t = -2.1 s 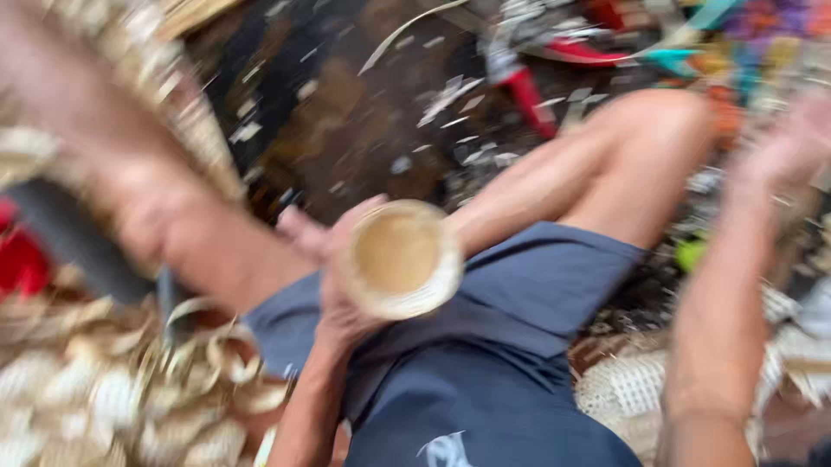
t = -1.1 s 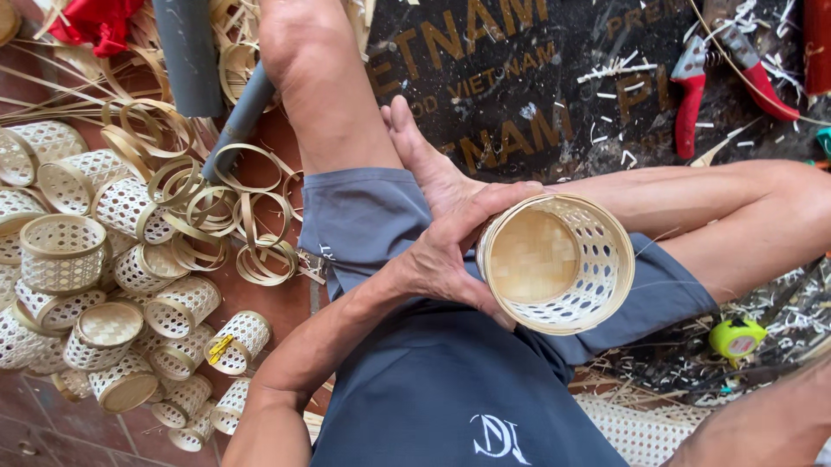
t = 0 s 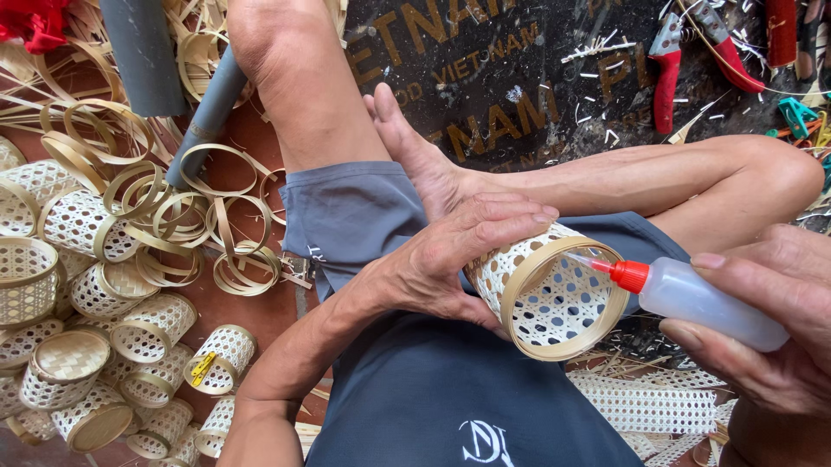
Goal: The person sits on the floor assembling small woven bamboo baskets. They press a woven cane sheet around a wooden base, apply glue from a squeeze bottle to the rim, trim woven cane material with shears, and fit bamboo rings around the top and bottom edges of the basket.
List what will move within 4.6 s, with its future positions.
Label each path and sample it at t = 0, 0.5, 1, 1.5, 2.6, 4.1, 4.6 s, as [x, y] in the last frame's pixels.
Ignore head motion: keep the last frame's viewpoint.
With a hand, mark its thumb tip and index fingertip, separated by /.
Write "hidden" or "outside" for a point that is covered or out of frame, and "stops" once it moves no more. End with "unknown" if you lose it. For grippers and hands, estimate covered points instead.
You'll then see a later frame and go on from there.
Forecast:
small woven bamboo basket: [545, 289] [542, 290] [542, 290] [524, 264] [523, 254] [550, 254] [558, 267]
glue squeeze bottle with red cap: [699, 300] [722, 298] [713, 295] [726, 339] [711, 363] [654, 359] [649, 361]
left hand: [503, 335]/[538, 225] [494, 336]/[529, 223] [499, 341]/[531, 223] [510, 301]/[489, 193] [519, 262]/[486, 231] [516, 325]/[523, 191] [513, 337]/[541, 203]
right hand: [672, 326]/[694, 261] [696, 316]/[743, 251] [681, 315]/[718, 253] [696, 345]/[750, 297] [660, 355]/[731, 321] [619, 376]/[654, 310] [619, 377]/[649, 317]

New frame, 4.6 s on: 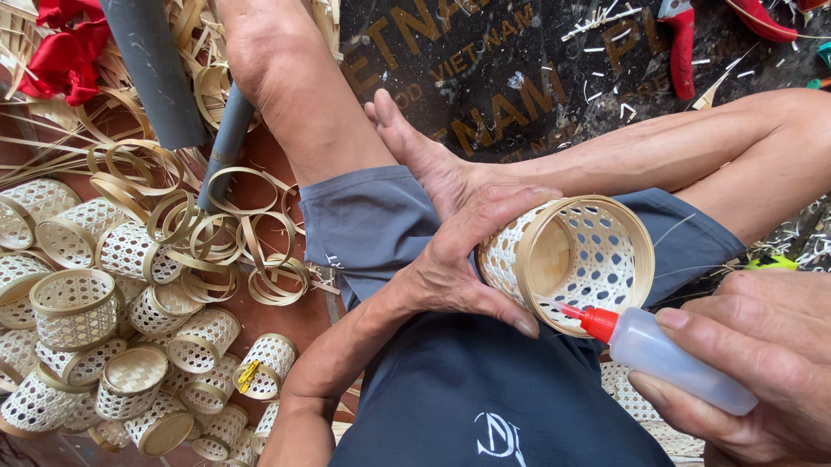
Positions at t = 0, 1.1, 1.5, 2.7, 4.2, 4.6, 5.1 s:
small woven bamboo basket: [566, 262] [569, 299] [563, 324] [558, 327] [524, 311] [520, 273] [476, 122]
glue squeeze bottle with red cap: [670, 358] [740, 333] [646, 357] hidden [493, 326] [549, 359] [639, 269]
left hand: [525, 336]/[540, 197] [509, 354]/[547, 218] [489, 384]/[550, 234] [522, 389]/[555, 252] [507, 350]/[471, 260] [496, 315]/[462, 179] [363, 143]/[393, 89]
right hand: [641, 376]/[665, 311] [693, 349]/[722, 285] [657, 390]/[670, 334] [625, 384]/[589, 309] [549, 383]/[506, 318] [568, 391]/[540, 329] [620, 320]/[642, 256]

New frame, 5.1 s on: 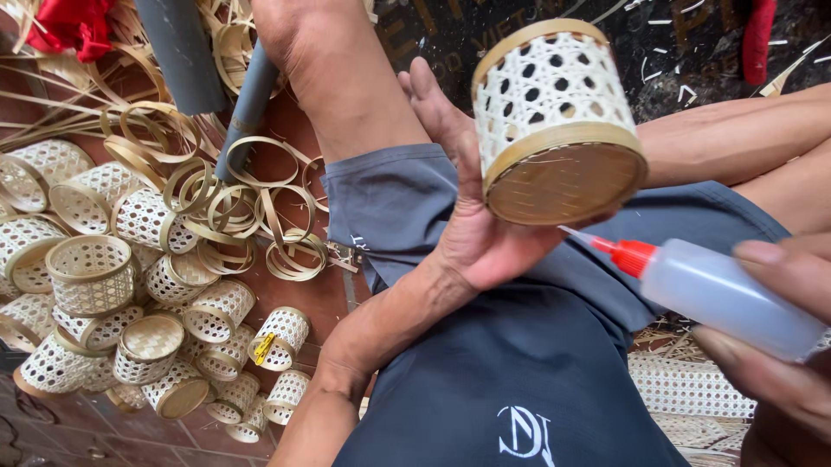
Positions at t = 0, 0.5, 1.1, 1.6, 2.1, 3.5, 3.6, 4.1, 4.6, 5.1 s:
small woven bamboo basket: [558, 122] [558, 142] [529, 140] [540, 141] [564, 169] [564, 164] [566, 164] [575, 169] [587, 170] [548, 41]
glue squeeze bottle with red cap: [722, 296] [641, 275] [712, 263] [788, 276] [744, 232] [778, 256] [783, 260] [792, 276] [675, 249] outside
left hand: [434, 142]/[459, 75] [453, 178]/[440, 86] [461, 189]/[440, 89] [385, 132]/[377, 59] [475, 175]/[469, 111] [476, 171]/[447, 83] [478, 174]/[438, 83] [476, 187]/[487, 116] [423, 105]/[490, 244] [520, 102]/[449, 44]
right hand: [692, 346]/[729, 283] [643, 304]/[663, 238] [687, 283]/[730, 210] [668, 290]/[702, 209] [681, 253]/[692, 181] [704, 285]/[733, 199] [711, 295]/[738, 230] [715, 300]/[762, 236] [649, 268]/[721, 204] outside

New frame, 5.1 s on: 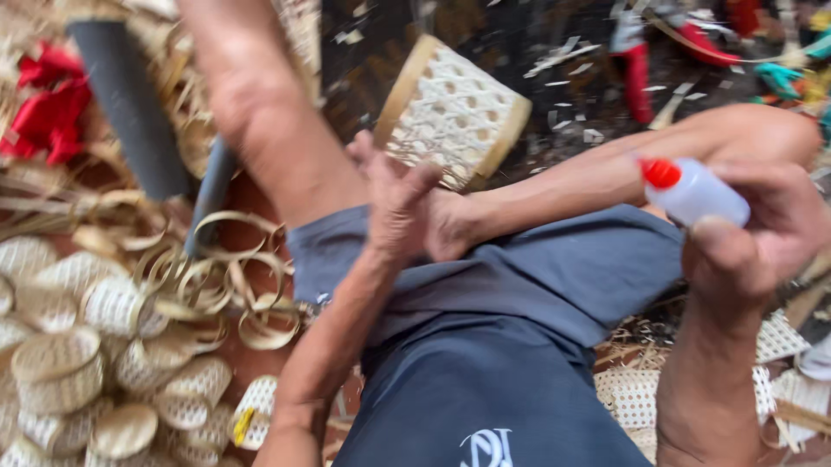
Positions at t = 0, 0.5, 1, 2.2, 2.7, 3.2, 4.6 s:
small woven bamboo basket: [453, 114] [740, 7] [740, 7] [634, 81] [558, 146] [514, 111] [519, 196]
glue squeeze bottle with red cap: [693, 193] outside outside hidden outside hidden hidden
lime green tape measure: hidden [762, 272] [762, 272] [762, 272] [750, 290] [800, 280] [672, 276]
left hand: [449, 158]/[386, 117] [478, 99]/[475, 54] [587, 56]/[612, 25] [519, 107]/[524, 92] [503, 177]/[507, 164] [507, 153]/[508, 137] [456, 207]/[457, 192]
right hand: [712, 219]/[722, 184] outside outside unknown

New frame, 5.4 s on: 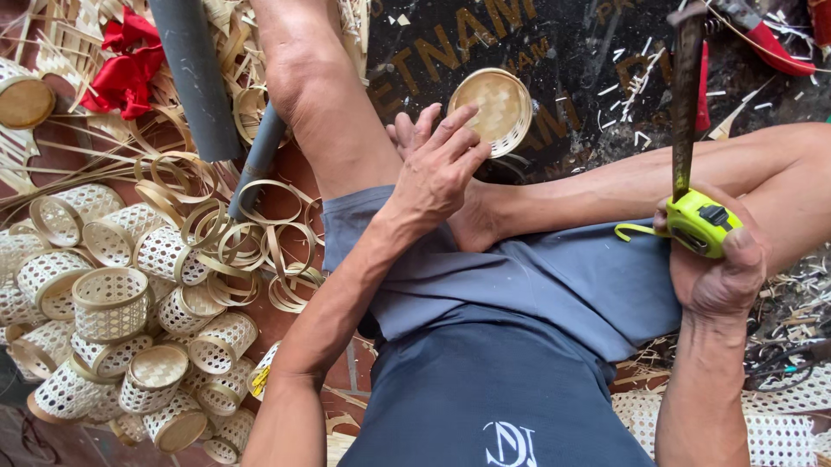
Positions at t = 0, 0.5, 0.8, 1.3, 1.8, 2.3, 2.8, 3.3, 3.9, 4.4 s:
small woven bamboo basket: [491, 112] [497, 100] [491, 112] [482, 166] [482, 177] [479, 135] [491, 132] [504, 138] [513, 155] [512, 249]
lime green tape measure: [702, 223] [701, 201] [669, 200] [646, 234] [657, 252] [694, 276] [725, 295] [725, 295] [725, 295] hidden
left hand: [469, 161]/[487, 145] [550, 124]/[525, 108] [485, 161]/[481, 143] [432, 203]/[435, 189] [431, 210]/[437, 193] [418, 146]/[434, 143] [436, 145]/[458, 140] [510, 168]/[518, 144] [505, 193]/[498, 109] [494, 316]/[510, 199]
right hand: [736, 237]/[691, 197] [729, 213]/[687, 175] [688, 210]/[659, 179] [653, 246]/[640, 203] [644, 260]/[647, 207] [818, 248]/[805, 233] [745, 280]/[784, 273] [545, 148]/[551, 136] [561, 140]/[558, 135] [556, 214]/[550, 202]

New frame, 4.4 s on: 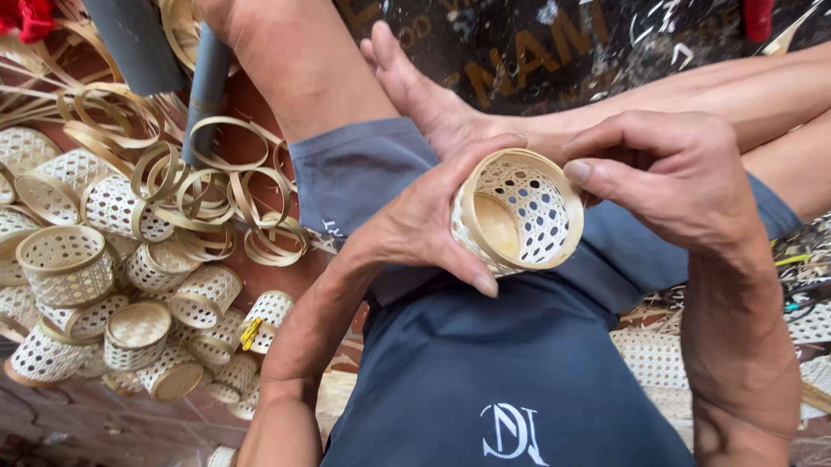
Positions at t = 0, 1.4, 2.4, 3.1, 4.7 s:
small woven bamboo basket: [517, 211] [524, 303] [465, 142] [385, 121] hidden
left hand: [493, 293]/[515, 147] [483, 368]/[536, 247] [393, 121]/[435, 83] [279, 143]/[349, 42] unknown
right hand: [574, 167]/[566, 151] [548, 274]/[549, 263] [523, 211]/[546, 178] [484, 177]/[449, 149] outside

